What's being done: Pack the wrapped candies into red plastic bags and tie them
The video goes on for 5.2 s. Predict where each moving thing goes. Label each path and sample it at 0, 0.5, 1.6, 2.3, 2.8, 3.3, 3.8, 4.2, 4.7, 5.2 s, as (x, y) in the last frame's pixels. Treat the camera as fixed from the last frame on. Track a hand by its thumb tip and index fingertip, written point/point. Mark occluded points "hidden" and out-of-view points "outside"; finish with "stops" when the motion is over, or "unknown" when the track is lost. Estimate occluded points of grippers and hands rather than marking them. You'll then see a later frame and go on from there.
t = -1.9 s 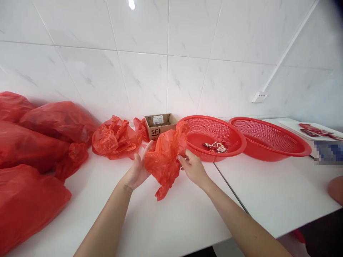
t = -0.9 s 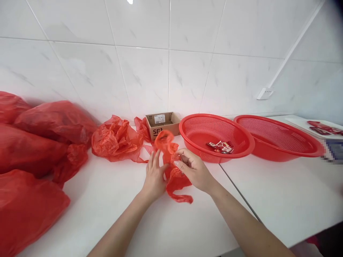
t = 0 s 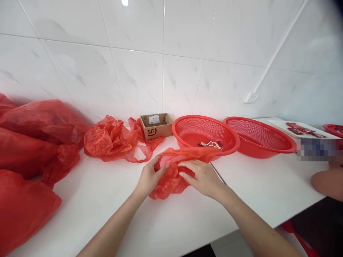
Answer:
red plastic bag: (174, 173) (177, 174) (186, 189) (182, 179) (180, 173) (181, 173) (182, 171) (182, 173) stops
red and gold candy packet: hidden hidden (207, 147) (180, 142) (180, 174) stops
small red and white wrapped candy: hidden hidden hidden hidden (193, 146) (193, 147) (193, 147) (191, 129) (165, 174) (165, 174)
left hand: (167, 165)/(166, 158) (155, 163)/(158, 160) (162, 176)/(168, 170) (160, 168)/(162, 164) (158, 166)/(162, 155) (156, 165)/(152, 154) (158, 162)/(148, 169) (159, 160)/(157, 164) (158, 159)/(155, 165) (160, 165)/(162, 165)
right hand: (182, 175)/(177, 168) (203, 182)/(194, 189) (205, 155)/(197, 147) (181, 153)/(180, 149) (196, 143)/(193, 136) (197, 146)/(195, 144) (196, 156)/(190, 153) (191, 137)/(188, 132) (171, 157)/(165, 154) (211, 158)/(206, 145)

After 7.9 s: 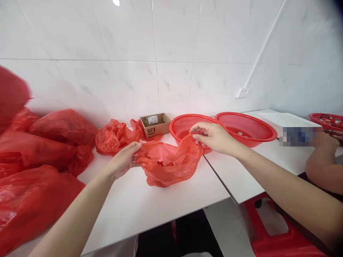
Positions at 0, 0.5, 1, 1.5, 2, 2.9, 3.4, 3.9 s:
red plastic bag: (169, 163) (171, 157) (163, 158) (165, 173) (164, 168) (160, 177) (161, 178) (164, 189)
left hand: (143, 144)/(140, 150) (128, 155)/(121, 157) (162, 130)/(162, 116) (167, 137)/(166, 145) (163, 137)/(162, 146) (154, 151)/(161, 146) (134, 165)/(138, 163) (156, 178)/(163, 174)
right hand: (194, 136)/(192, 135) (194, 114)/(195, 111) (178, 117)/(175, 112) (167, 137)/(162, 135) (166, 136)/(162, 129) (170, 149)/(170, 159) (194, 156)/(193, 163) (174, 188)/(174, 186)

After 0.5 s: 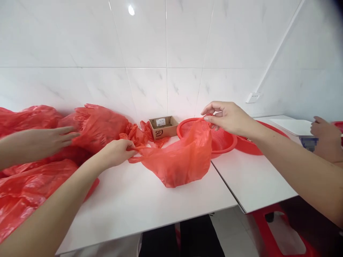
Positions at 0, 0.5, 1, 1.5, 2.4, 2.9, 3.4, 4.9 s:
red plastic bag: (180, 159) (172, 159) (174, 173) (173, 168) (168, 177) (168, 179) (171, 190) (174, 186)
left hand: (139, 155)/(133, 156) (173, 134)/(173, 121) (176, 140)/(175, 147) (173, 139)/(171, 149) (164, 152)/(170, 148) (143, 165)/(147, 163) (163, 179)/(170, 175) (166, 180)/(170, 178)
right hand: (203, 119)/(204, 117) (188, 122)/(185, 117) (176, 140)/(171, 137) (176, 139)/(173, 132) (178, 152)/(178, 161) (201, 160)/(200, 167) (180, 190)/(181, 188) (179, 183)/(179, 175)

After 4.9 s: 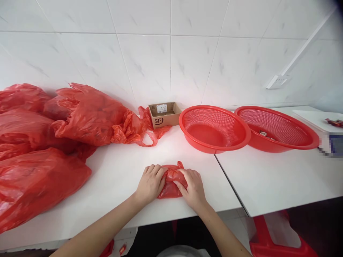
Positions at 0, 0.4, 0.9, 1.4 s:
right hand: (177, 179)/(178, 171) (179, 181)/(178, 173) (179, 180)/(179, 173) (187, 172)/(184, 171)

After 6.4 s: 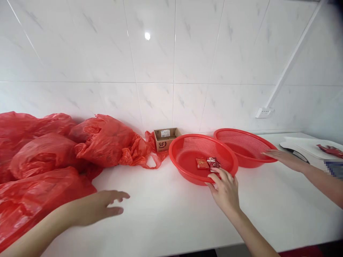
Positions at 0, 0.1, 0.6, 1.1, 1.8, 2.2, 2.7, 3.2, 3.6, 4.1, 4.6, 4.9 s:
red plastic colander basket: (203, 158) (209, 158) (226, 161) stops
red plastic bag: hidden hidden (139, 153) (146, 162) (182, 183) (183, 190) (168, 189) (166, 188) (172, 194) (187, 189) (181, 199) (189, 203)
red plastic bag: hidden hidden hidden (136, 147) (131, 139) (126, 175) stops
left hand: (120, 206)/(126, 196) (125, 186)/(129, 181) (133, 155)/(130, 152) (135, 152)/(138, 156) (129, 140)/(123, 135) (171, 193)/(173, 186) (142, 181)/(143, 188) (157, 203)/(150, 186) (156, 216)/(163, 207) (133, 190)/(135, 188) (162, 192)/(168, 178) (175, 204)/(173, 181)
right hand: (211, 181)/(208, 178) (215, 182)/(212, 178) (207, 194)/(204, 190) unknown

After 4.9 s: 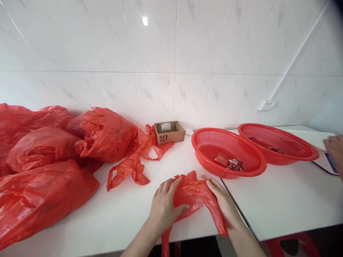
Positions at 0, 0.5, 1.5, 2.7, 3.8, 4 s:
red plastic bag: (192, 194) (183, 186) (172, 180) (168, 168) (173, 168) (173, 172)
left hand: (177, 196)/(175, 174) (156, 187)/(160, 178) (164, 174)/(165, 165) (141, 161)/(142, 157) (155, 170)/(158, 163) (157, 169)/(155, 160)
right hand: (208, 180)/(202, 176) (214, 180)/(215, 175) (173, 181)/(166, 166) (191, 164)/(188, 166) (186, 165)/(184, 154) (185, 169)/(184, 153)

